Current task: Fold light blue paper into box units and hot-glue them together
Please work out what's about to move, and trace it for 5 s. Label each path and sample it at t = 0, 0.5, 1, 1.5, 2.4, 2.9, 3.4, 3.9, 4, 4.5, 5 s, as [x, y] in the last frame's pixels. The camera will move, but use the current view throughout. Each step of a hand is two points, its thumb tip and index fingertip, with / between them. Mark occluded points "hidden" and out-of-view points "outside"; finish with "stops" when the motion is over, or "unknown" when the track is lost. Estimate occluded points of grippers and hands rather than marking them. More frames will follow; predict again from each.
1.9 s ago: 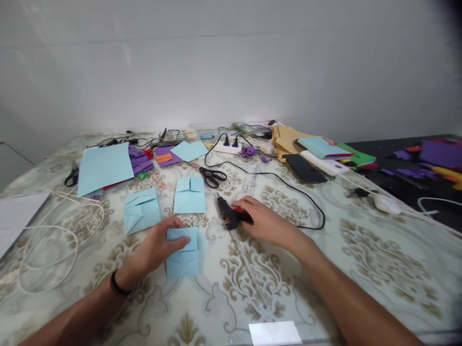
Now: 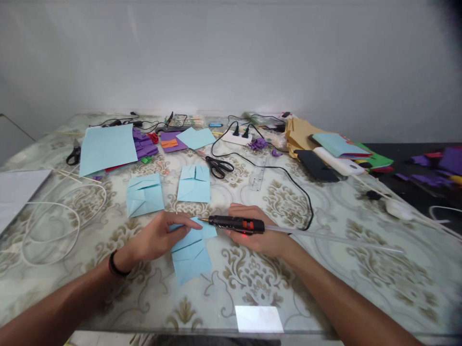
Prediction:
light blue folded paper box unit: [191, 249] [190, 250] [187, 242] [185, 236] [182, 231] [185, 233] stops
left hand: [191, 227]/[202, 229] [191, 228]/[203, 230] [188, 221]/[197, 223] [184, 217]/[194, 219] [181, 212]/[190, 214] [184, 213]/[193, 214] [184, 214]/[194, 210] stops
right hand: [225, 229]/[240, 238] [225, 230]/[240, 238] [227, 228]/[241, 235] [230, 223]/[246, 229] [230, 225]/[244, 232] [227, 228]/[240, 236] [226, 230]/[235, 237] [225, 228]/[238, 237] [226, 226]/[241, 234] [229, 221]/[244, 230] [227, 220]/[242, 230]

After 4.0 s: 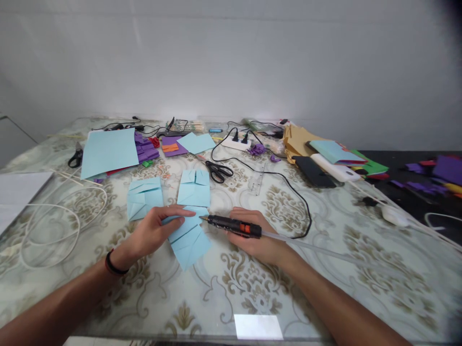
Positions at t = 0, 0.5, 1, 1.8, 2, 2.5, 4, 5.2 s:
light blue folded paper box unit: [188, 236] [188, 235] [187, 235] [186, 232] [186, 233] [186, 234] [201, 265] [206, 277]
black hot glue gun: [235, 227] [239, 222] [238, 222] [247, 212] [243, 217] [240, 221] [243, 209] [243, 209]
left hand: [185, 217]/[195, 214] [185, 217]/[195, 214] [184, 216]/[195, 214] [183, 214]/[193, 212] [183, 215]/[193, 212] [183, 217]/[194, 213] [198, 251]/[197, 234] [196, 273]/[216, 231]
right hand: [226, 230]/[240, 239] [228, 225]/[244, 234] [226, 225]/[242, 234] [232, 214]/[245, 223] [228, 221]/[244, 228] [224, 225]/[241, 231] [217, 241]/[217, 245] [206, 260]/[215, 256]

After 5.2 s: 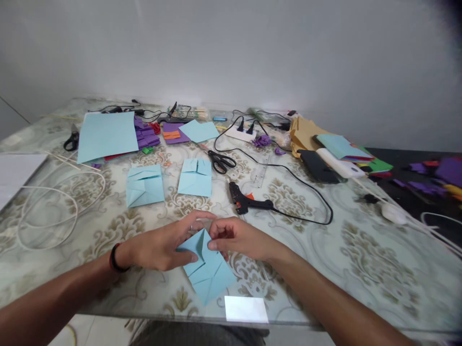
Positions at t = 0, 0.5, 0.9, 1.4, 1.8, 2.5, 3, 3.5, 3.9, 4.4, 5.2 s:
light blue folded paper box unit: [206, 264] [205, 237] [201, 239] [200, 244] [200, 249] [198, 248] [198, 242] [199, 240] [199, 247] [200, 250] [202, 251]
left hand: [195, 260]/[218, 220] [207, 239]/[205, 207] [204, 235]/[203, 212] [204, 230]/[193, 239] [204, 233]/[195, 243] [202, 231]/[194, 241] [202, 228]/[188, 238] [203, 230]/[201, 220] [201, 237]/[203, 221] [204, 236]/[192, 244] [200, 219]/[190, 235]
right hand: [207, 248]/[215, 244] [212, 227]/[221, 229] [207, 233]/[219, 232] [204, 237]/[222, 237] [204, 237]/[223, 241] [205, 230]/[218, 247] [202, 237]/[218, 248] unknown

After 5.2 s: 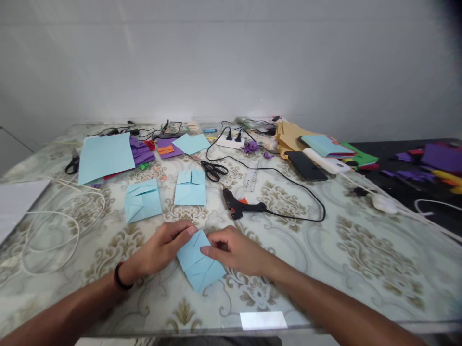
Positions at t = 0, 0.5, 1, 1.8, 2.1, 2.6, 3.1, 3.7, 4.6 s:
light blue folded paper box unit: [200, 260] [205, 251] [204, 259] [198, 253] [195, 254] [194, 253] [192, 256] [194, 250] [202, 222]
left hand: [195, 228]/[188, 245] [200, 241]/[194, 249] [202, 253]/[194, 260] [200, 248]/[198, 257] [200, 250]/[192, 260] [198, 251]/[183, 260] [200, 249]/[183, 260] [200, 245]/[198, 255] [188, 216]/[186, 223]
right hand: [201, 250]/[221, 256] [204, 241]/[207, 250] [201, 252]/[204, 257] [202, 246]/[210, 252] [201, 246]/[213, 252] [201, 245]/[216, 248] [204, 237]/[215, 255] [203, 238]/[215, 253] [213, 215]/[223, 228]

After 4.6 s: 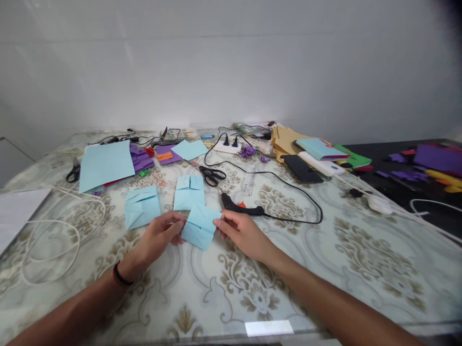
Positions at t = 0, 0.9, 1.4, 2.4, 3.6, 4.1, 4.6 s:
light blue folded paper box unit: [201, 227] [202, 244] [200, 254] [196, 259] [202, 229] [200, 237] [199, 239]
left hand: [187, 221]/[185, 228] [195, 237]/[192, 249] [200, 249]/[202, 255] [198, 253]/[195, 259] [202, 252]/[197, 211] [199, 253]/[203, 224] [196, 254]/[197, 230]
right hand: [212, 220]/[222, 233] [204, 240]/[209, 242] [200, 251]/[208, 251] [205, 233]/[218, 248] [209, 230]/[215, 239] [207, 242]/[202, 218] [204, 260]/[193, 245]

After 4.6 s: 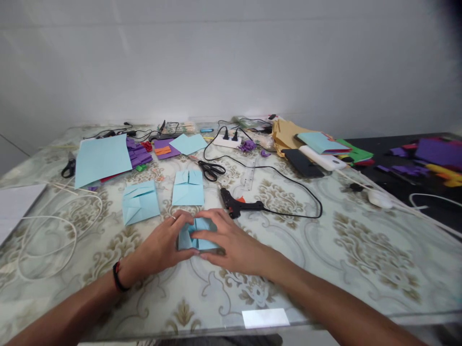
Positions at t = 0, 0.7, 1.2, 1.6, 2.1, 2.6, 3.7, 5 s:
light blue folded paper box unit: [198, 235] [197, 226] [197, 230] [198, 234] [198, 233] [198, 248] [199, 241] [198, 238]
left hand: [195, 250]/[196, 225] [190, 240]/[187, 219] [191, 246]/[191, 229] [194, 251]/[201, 227] [196, 247]/[196, 221] [194, 240]/[195, 239] [179, 234]/[194, 233] [198, 254]/[200, 217]
right hand: [202, 255]/[192, 240] [211, 223]/[209, 221] [209, 230]/[210, 234] [204, 239]/[206, 239] [204, 236]/[201, 229] [199, 247]/[200, 243] [212, 235]/[201, 233] [203, 249]/[195, 221]

